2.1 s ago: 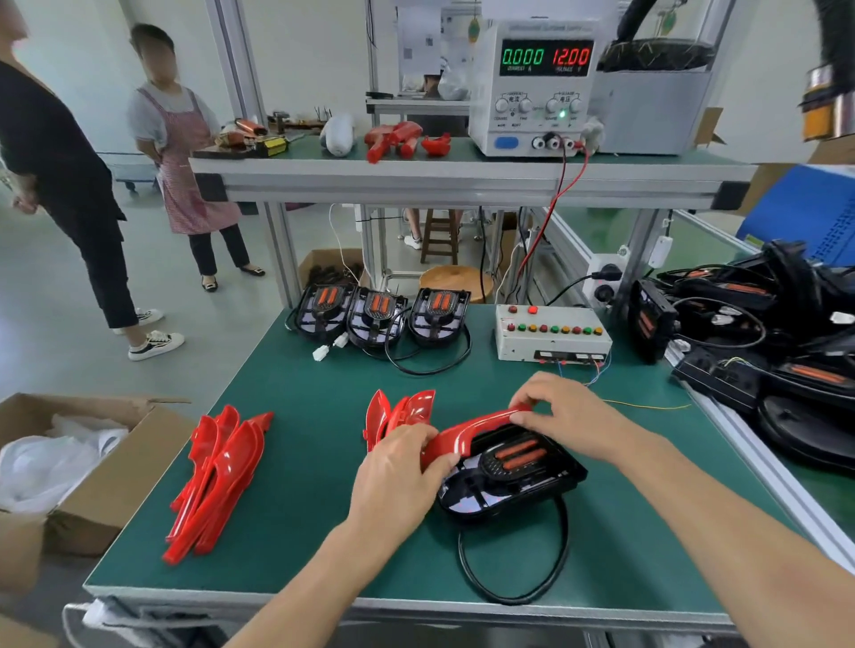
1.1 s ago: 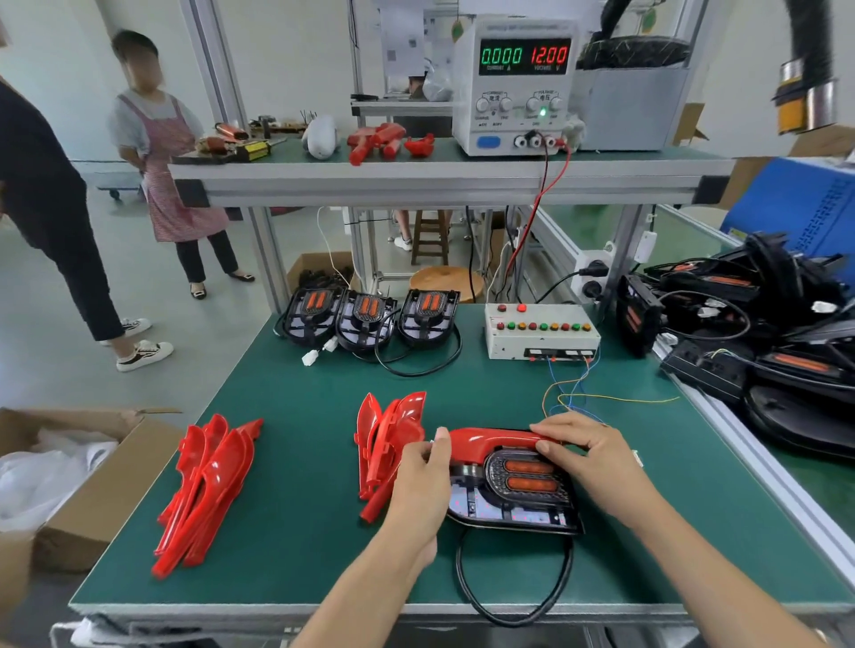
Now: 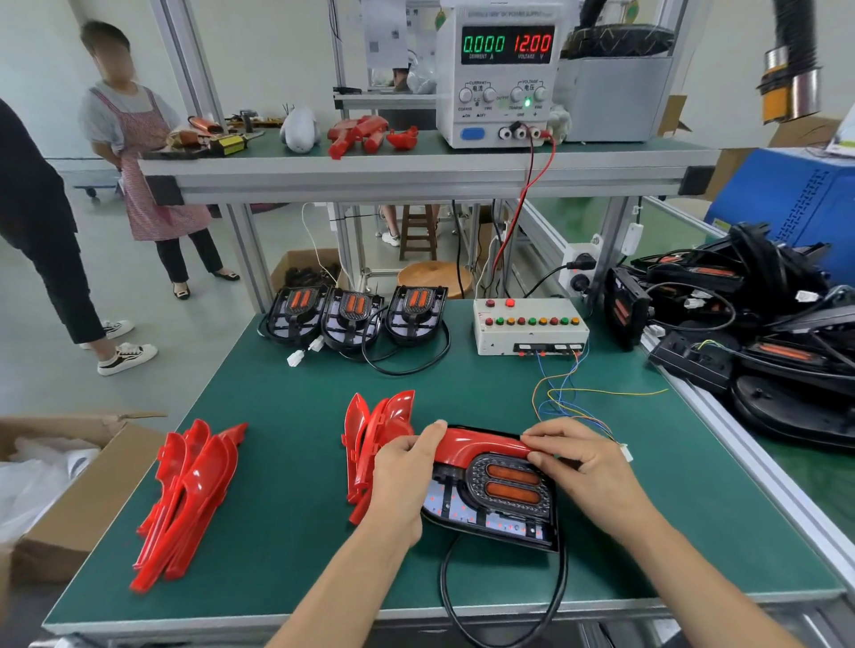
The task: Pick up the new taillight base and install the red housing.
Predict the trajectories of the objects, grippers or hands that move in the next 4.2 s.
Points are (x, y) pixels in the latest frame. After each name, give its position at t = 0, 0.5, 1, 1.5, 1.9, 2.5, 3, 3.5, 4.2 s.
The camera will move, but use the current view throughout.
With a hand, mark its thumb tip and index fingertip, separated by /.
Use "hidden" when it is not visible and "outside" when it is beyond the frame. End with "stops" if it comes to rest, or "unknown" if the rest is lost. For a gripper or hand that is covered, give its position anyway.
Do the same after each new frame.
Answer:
curved red housing piece: (474, 445) (481, 445) (481, 448) (479, 448) (471, 442) (475, 440) (470, 429) (481, 430) (489, 434)
left hand: (444, 420)/(441, 450) (460, 419)/(454, 453) (451, 423)/(449, 459) (446, 426)/(447, 452) (427, 424)/(451, 446) (436, 439)/(447, 443) (440, 420)/(449, 426) (449, 409)/(460, 409) (466, 421)/(460, 410)
right hand: (529, 456)/(518, 438) (531, 460)/(521, 441) (532, 449)/(529, 434) (519, 438)/(511, 432) (527, 435)/(514, 426) (531, 435)/(519, 430) (486, 422)/(488, 416) (451, 391)/(449, 415) (458, 392)/(455, 416)

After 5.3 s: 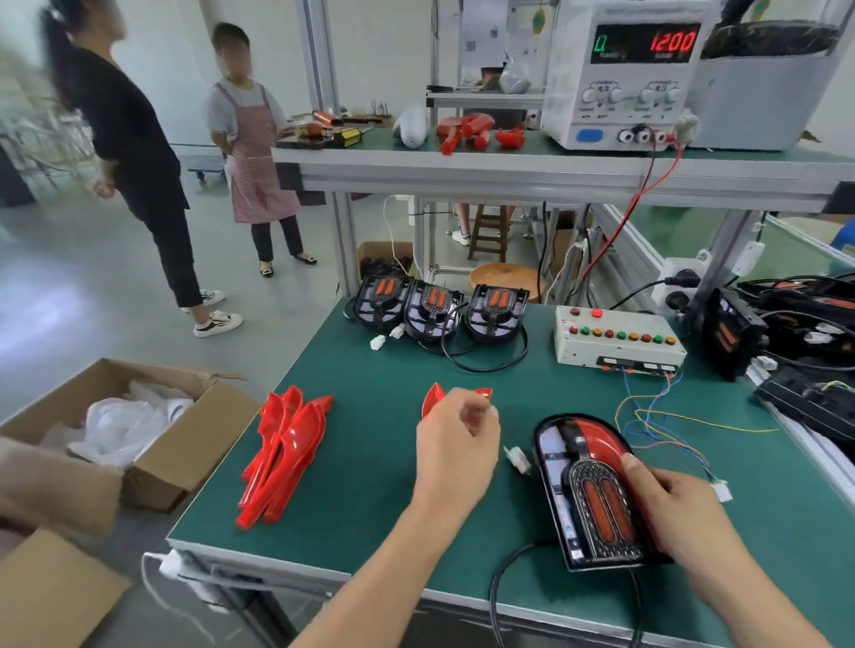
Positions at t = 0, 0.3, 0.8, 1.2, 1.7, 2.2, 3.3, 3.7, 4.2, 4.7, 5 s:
black taillight base with cable: (594, 497) (597, 500) (592, 500) (591, 499) (587, 499) (586, 502) (594, 504) (590, 502) (589, 488) (582, 439) (583, 447)
curved red housing piece: (619, 464) (617, 469) (612, 472) (611, 470) (608, 472) (603, 472) (611, 474) (611, 473) (619, 463) (607, 416) (606, 421)
curved red housing piece: (290, 454) (292, 450) (296, 443) (329, 418) (353, 376) (552, 460) (557, 458) (557, 465) (560, 459) (542, 420) (544, 432)
left hand: (487, 410)/(491, 410) (310, 407)/(309, 412) (307, 466)/(278, 438) (337, 432)/(315, 420) (368, 396)/(357, 414) (548, 462)/(533, 465) (556, 460)/(538, 460) (559, 465)/(541, 440) (566, 459)/(571, 471) (553, 428)/(558, 438) (565, 442)/(559, 444)
right hand: (622, 456)/(626, 504) (618, 458)/(615, 506) (616, 457)/(615, 497) (616, 458)/(612, 497) (606, 460)/(602, 503) (609, 458)/(616, 507) (609, 460)/(643, 506) (612, 460)/(630, 518) (627, 455)/(601, 483) (570, 481)/(547, 515) (575, 482)/(546, 500)

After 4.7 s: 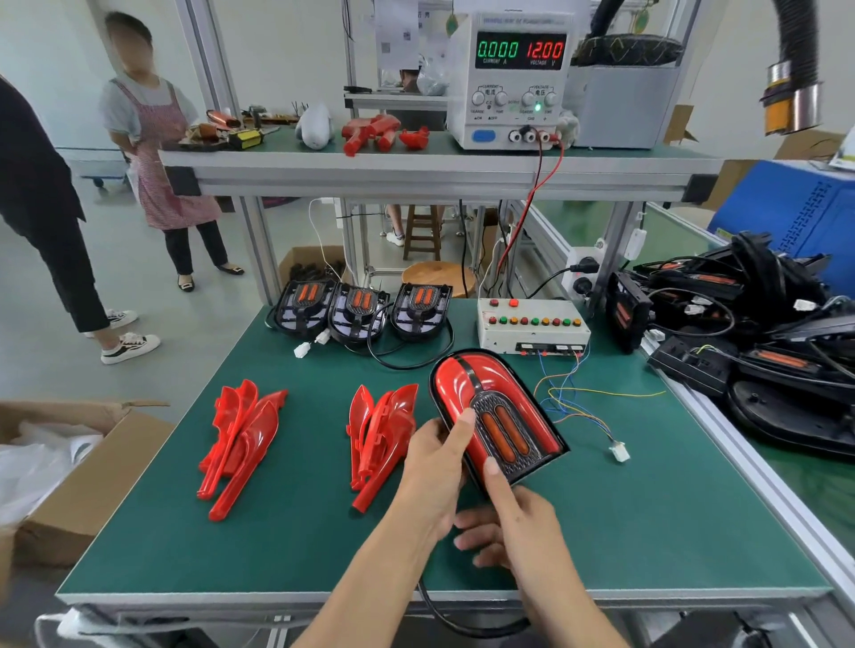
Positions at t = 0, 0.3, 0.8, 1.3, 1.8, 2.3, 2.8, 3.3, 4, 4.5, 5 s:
black taillight base with cable: (497, 421) (498, 428) (491, 428) (485, 428) (482, 429) (482, 428) (483, 429) (493, 429) (504, 472) (499, 459) (505, 466)
curved red housing piece: (517, 397) (516, 401) (506, 397) (500, 399) (497, 400) (498, 398) (499, 400) (513, 405) (540, 477) (527, 476) (533, 485)
curved red housing piece: (460, 408) (462, 419) (450, 425) (444, 428) (442, 429) (441, 426) (442, 428) (454, 411) (490, 426) (488, 417) (494, 425)
left hand: (470, 414)/(478, 423) (480, 426)/(478, 428) (423, 381)/(450, 391) (419, 387)/(445, 395) (416, 390)/(445, 397) (416, 385)/(445, 396) (416, 386)/(445, 400) (466, 415)/(472, 420) (496, 433)/(496, 419) (463, 418)/(463, 436) (466, 428)/(467, 421)
right hand: (486, 461)/(470, 497) (492, 461)/(469, 483) (486, 472)/(470, 483) (481, 475)/(465, 488) (478, 477)/(466, 490) (480, 472)/(466, 486) (477, 475)/(465, 490) (486, 467)/(469, 499) (481, 393)/(485, 405) (495, 383)/(504, 405) (506, 401)/(508, 415)

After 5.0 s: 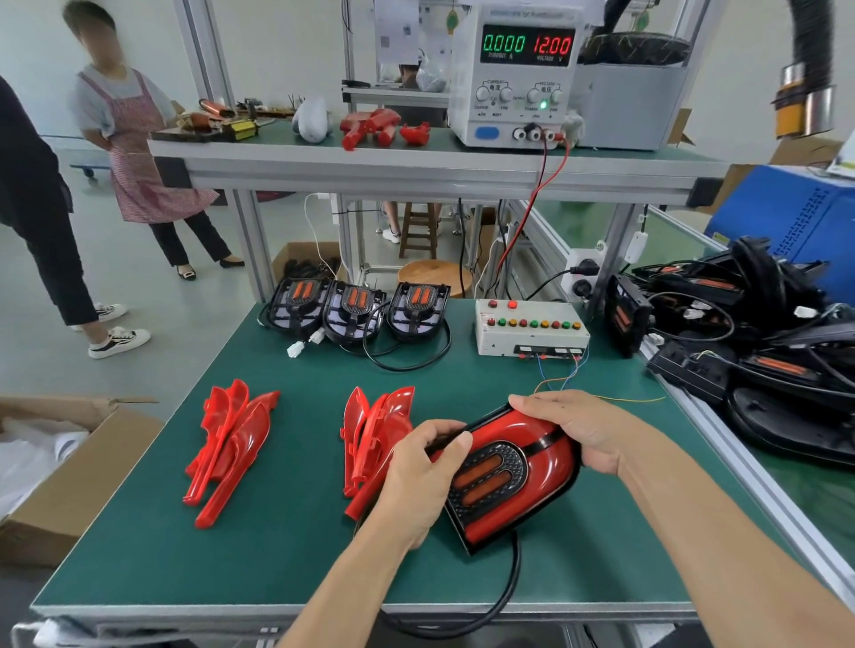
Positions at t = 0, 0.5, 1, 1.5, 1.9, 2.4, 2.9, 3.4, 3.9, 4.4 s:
curved red housing piece: (494, 432) (497, 433) (496, 432) (498, 434) (498, 434) (499, 434) (508, 436) (503, 439) (502, 445) (505, 448)
left hand: (465, 435)/(466, 427) (468, 435)/(475, 422) (470, 435)/(477, 422) (469, 434)/(481, 422) (469, 435)/(480, 423) (471, 432)/(483, 423) (472, 434)/(486, 425) (443, 420)/(464, 427) (480, 431)/(466, 432) (481, 433)/(464, 432)
right hand: (507, 408)/(509, 422) (508, 412)/(512, 425) (506, 412)/(512, 422) (513, 418)/(511, 428) (514, 416)/(513, 428) (514, 412)/(516, 426) (537, 404)/(519, 433) (536, 413)/(521, 431) (528, 429)/(520, 436) (518, 434)/(512, 444)

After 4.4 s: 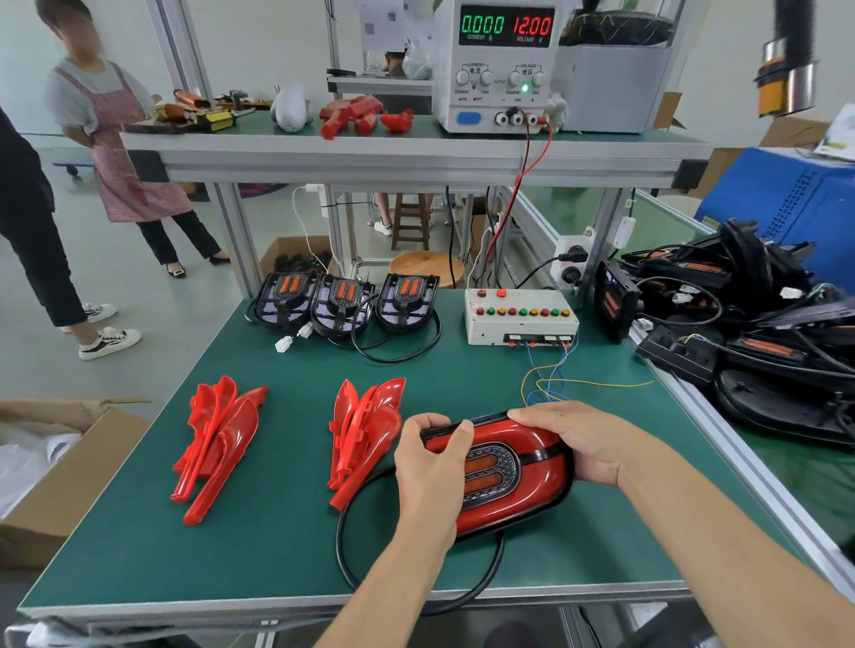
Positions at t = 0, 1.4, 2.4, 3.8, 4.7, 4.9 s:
curved red housing piece: (525, 493) (520, 493) (520, 494) (519, 493) (504, 506) (506, 502)
curved red housing piece: (493, 436) (489, 431) (507, 437) (505, 432) (474, 436) (473, 435)
left hand: (468, 422)/(451, 421) (468, 414)/(453, 417) (518, 417)/(470, 433) (522, 405)/(472, 433) (511, 367)/(503, 444) (503, 365)/(494, 439)
right hand: (505, 421)/(500, 432) (502, 410)/(503, 427) (498, 408)/(501, 427) (521, 403)/(503, 425) (505, 450)/(519, 409) (511, 445)/(524, 402)

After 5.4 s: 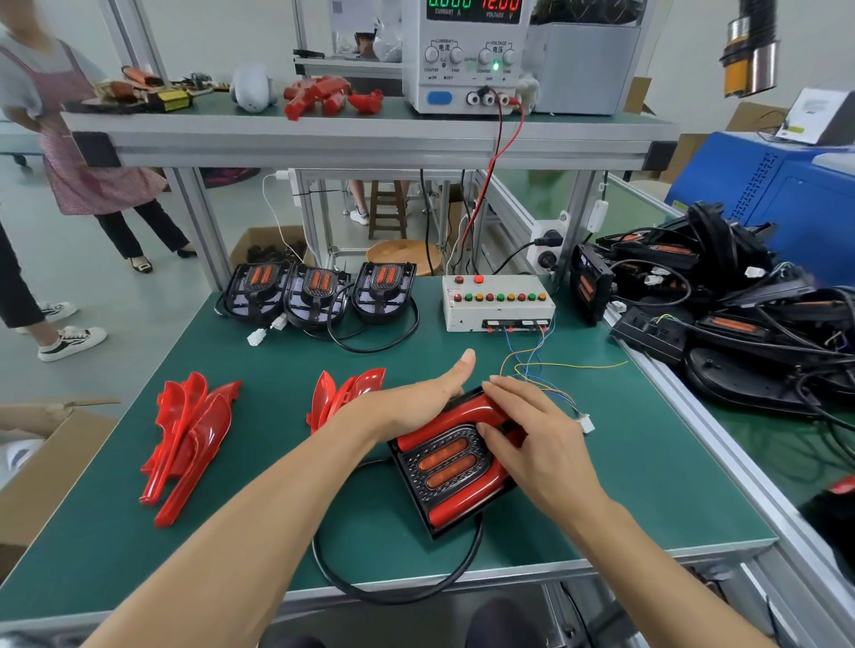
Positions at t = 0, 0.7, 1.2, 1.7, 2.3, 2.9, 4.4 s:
curved red housing piece: (449, 421) (460, 419) (460, 421) (452, 422) (476, 418) (488, 411) (491, 409)
left hand: (479, 349)/(483, 429) (483, 374)/(485, 398) (482, 378)/(474, 413) (475, 353)/(481, 427) (490, 397)/(469, 417) (491, 399)/(467, 417) (481, 391)/(458, 404)
right hand: (484, 431)/(485, 391) (482, 432)/(484, 388) (478, 431)/(479, 387) (489, 414)/(484, 392) (485, 430)/(509, 396) (488, 425)/(522, 408) (486, 428)/(519, 411)

